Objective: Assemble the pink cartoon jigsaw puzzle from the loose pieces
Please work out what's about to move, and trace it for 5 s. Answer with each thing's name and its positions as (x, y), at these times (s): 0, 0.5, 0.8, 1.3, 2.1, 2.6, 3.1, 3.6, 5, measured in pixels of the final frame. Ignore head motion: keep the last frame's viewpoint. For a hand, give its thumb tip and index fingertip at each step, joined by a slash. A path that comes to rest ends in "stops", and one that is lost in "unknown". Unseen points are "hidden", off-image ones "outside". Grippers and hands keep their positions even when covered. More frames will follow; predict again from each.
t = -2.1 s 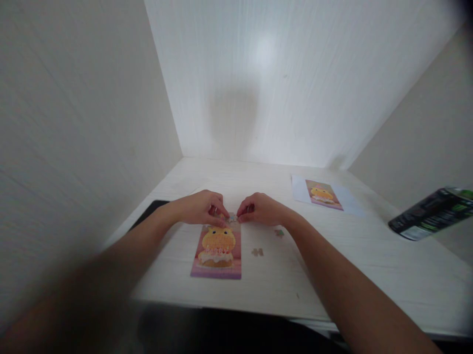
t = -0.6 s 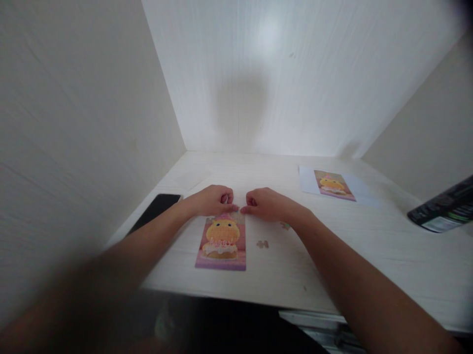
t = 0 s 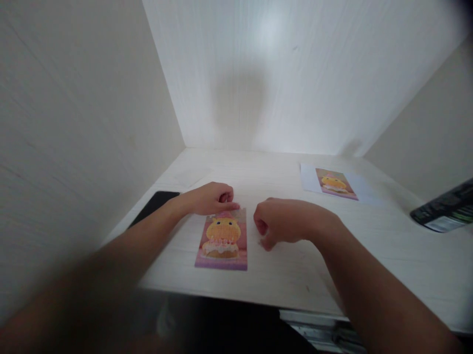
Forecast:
small grey-beige puzzle piece: (262, 242) (260, 226) (264, 213) stops
small grey corner puzzle piece: (286, 224) (286, 224) (286, 224) (286, 224) (244, 206) stops
left hand: (240, 207)/(226, 205) (237, 205)/(223, 203) (238, 205)/(224, 203) (233, 212)/(225, 204) (236, 220)/(239, 206) stops
right hand: (270, 249)/(267, 235) (268, 227)/(264, 227) (272, 211)/(268, 207) (292, 228)/(285, 224) (247, 205)/(244, 206) stops

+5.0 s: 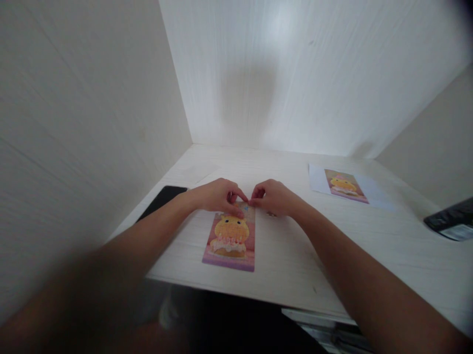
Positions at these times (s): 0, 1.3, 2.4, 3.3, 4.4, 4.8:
pink cartoon jigsaw puzzle: (231, 236) (242, 231) stops
small grey-beige puzzle piece: (271, 213) (268, 201) (256, 192) (232, 202) stops
left hand: (243, 218)/(247, 204) (249, 187)/(246, 181) (246, 186)/(244, 183) (227, 204)/(229, 206) (223, 209)/(233, 207) (220, 204)/(228, 197)
right hand: (251, 203)/(254, 204) (273, 202)/(265, 202) (262, 196)/(260, 193) (241, 208)/(237, 203) stops

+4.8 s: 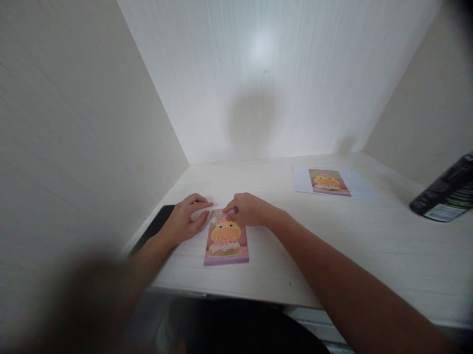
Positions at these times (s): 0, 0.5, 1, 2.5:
small pinkish-beige puzzle piece: hidden hidden (280, 215) (214, 217)
left hand: (208, 215)/(215, 208) (206, 218)/(217, 213) (202, 207)/(209, 206) (216, 218)/(214, 213)
right hand: (229, 217)/(224, 214) (232, 212)/(227, 209) (283, 220)/(277, 212) (234, 226)/(229, 215)

